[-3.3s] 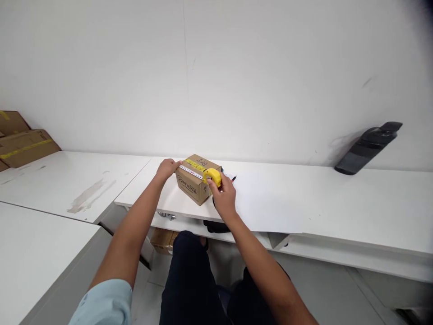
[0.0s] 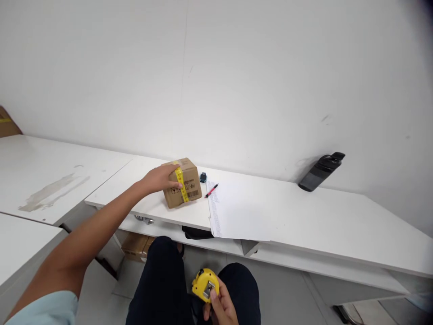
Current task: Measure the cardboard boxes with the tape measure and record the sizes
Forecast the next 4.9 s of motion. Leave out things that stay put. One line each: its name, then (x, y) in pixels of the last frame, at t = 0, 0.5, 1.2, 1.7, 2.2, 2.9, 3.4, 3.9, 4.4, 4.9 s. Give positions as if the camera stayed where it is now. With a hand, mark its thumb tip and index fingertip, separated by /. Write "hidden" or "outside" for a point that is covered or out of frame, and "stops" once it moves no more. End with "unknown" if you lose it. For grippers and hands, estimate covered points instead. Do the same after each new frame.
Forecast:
small cardboard box with yellow tape: (181, 183) (187, 193) (184, 193) (184, 193) (188, 191) (184, 182) stops
yellow tape measure: (206, 285) (219, 246) (217, 196) (240, 196) (220, 186) (190, 285) (215, 210) (209, 202) stops
red and black pen: (212, 190) (212, 190) (212, 190) (212, 190) (212, 190) (212, 190) (212, 190) (224, 192) (236, 194) (235, 195)
left hand: (180, 185)/(180, 167) (189, 184)/(182, 178) (173, 180)/(163, 191) unknown
right hand: (214, 287)/(208, 274) (225, 252)/(221, 238) (223, 205)/(224, 188) (244, 200)/(247, 187) (222, 193)/(226, 176) (194, 293)/(186, 274) (228, 188)/(226, 179) unknown

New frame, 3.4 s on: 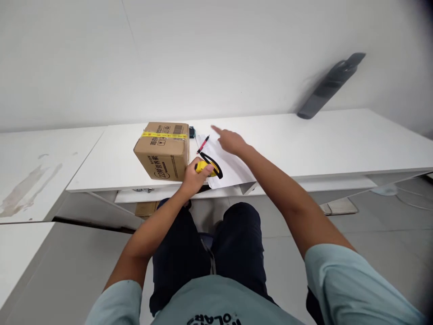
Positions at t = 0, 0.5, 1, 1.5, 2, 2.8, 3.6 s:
yellow tape measure: (205, 168) (198, 161) (201, 160) (201, 160) (202, 161) stops
red and black pen: (203, 144) (213, 145) (225, 145) (224, 146) (225, 146) stops
left hand: (211, 166)/(203, 172) (194, 147)/(195, 160) (196, 148)/(197, 161) (197, 148)/(197, 162) (199, 148)/(199, 161) (202, 149)/(200, 162) (208, 155)/(202, 164)

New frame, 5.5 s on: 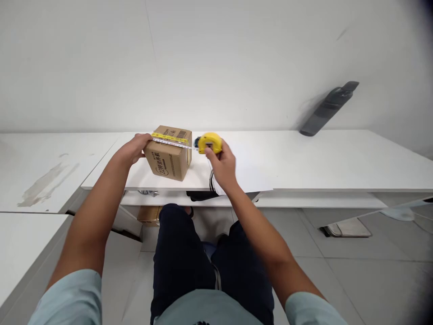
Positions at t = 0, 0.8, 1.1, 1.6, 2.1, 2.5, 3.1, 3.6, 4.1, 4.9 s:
small cardboard box with yellow tape: (168, 153) (168, 153) (168, 153) (168, 153) (168, 153) (168, 153) (168, 153) (168, 153) (165, 155) (172, 176)
yellow tape measure: (210, 144) (180, 243) (154, 215) (183, 151) (154, 168) (139, 163) (143, 175) (260, 222) (228, 223) (211, 217)
left hand: (156, 141)/(155, 140) (176, 126)/(175, 126) (189, 133)/(188, 134) (189, 136)/(187, 135) unknown
right hand: (206, 151)/(208, 143) (173, 257)/(182, 246) (144, 223)/(153, 198) (172, 149)/(184, 135) (135, 174)/(157, 150) (134, 172)/(136, 156) (134, 187)/(143, 162) (278, 226)/(247, 201) (239, 215)/(221, 207) (215, 234)/(210, 204)

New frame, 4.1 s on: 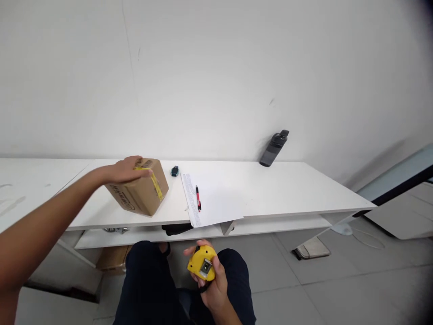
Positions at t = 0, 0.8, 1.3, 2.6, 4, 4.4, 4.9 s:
small cardboard box with yellow tape: (139, 187) (143, 214) (143, 214) (149, 189) (149, 183) stops
yellow tape measure: (203, 263) (181, 261) (179, 224) (170, 185) (190, 292) (179, 251) (183, 201)
left hand: (151, 167)/(142, 163) (164, 255)/(158, 274) (168, 216)/(163, 232) (139, 163)/(132, 171) (176, 273)/(185, 281) (184, 247)/(183, 239) (185, 205)/(186, 195)
right hand: (213, 252)/(196, 244) (184, 283)/(180, 245) (180, 227)/(180, 214) (162, 185)/(167, 181) (181, 309)/(180, 279) (198, 246)/(195, 224) (196, 184)/(193, 185)

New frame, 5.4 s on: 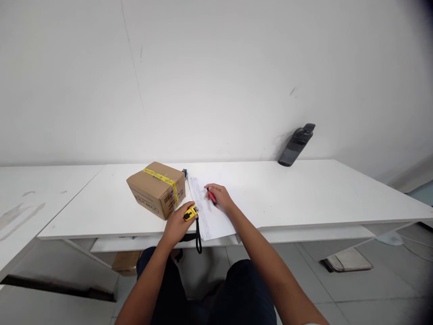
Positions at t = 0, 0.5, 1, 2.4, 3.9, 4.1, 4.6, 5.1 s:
red and black pen: (211, 196) (219, 192) (217, 194) (218, 193) (219, 192) (220, 193) (210, 189) (211, 194)
right hand: (207, 189)/(203, 189) (208, 186)/(204, 194) (204, 193)/(205, 200) (206, 193)/(208, 201) (207, 191)/(209, 200) (209, 188)/(209, 191) (215, 192)/(209, 184) (211, 192)/(208, 187)

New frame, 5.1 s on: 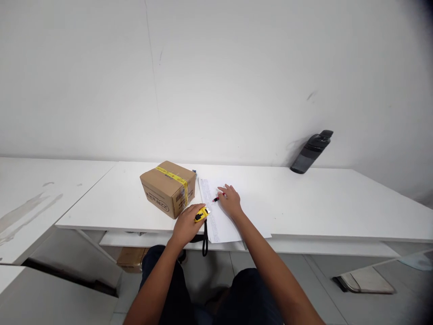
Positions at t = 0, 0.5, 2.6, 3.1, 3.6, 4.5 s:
yellow tape measure: (202, 215) (202, 214) hidden (279, 274) (296, 244) (195, 188)

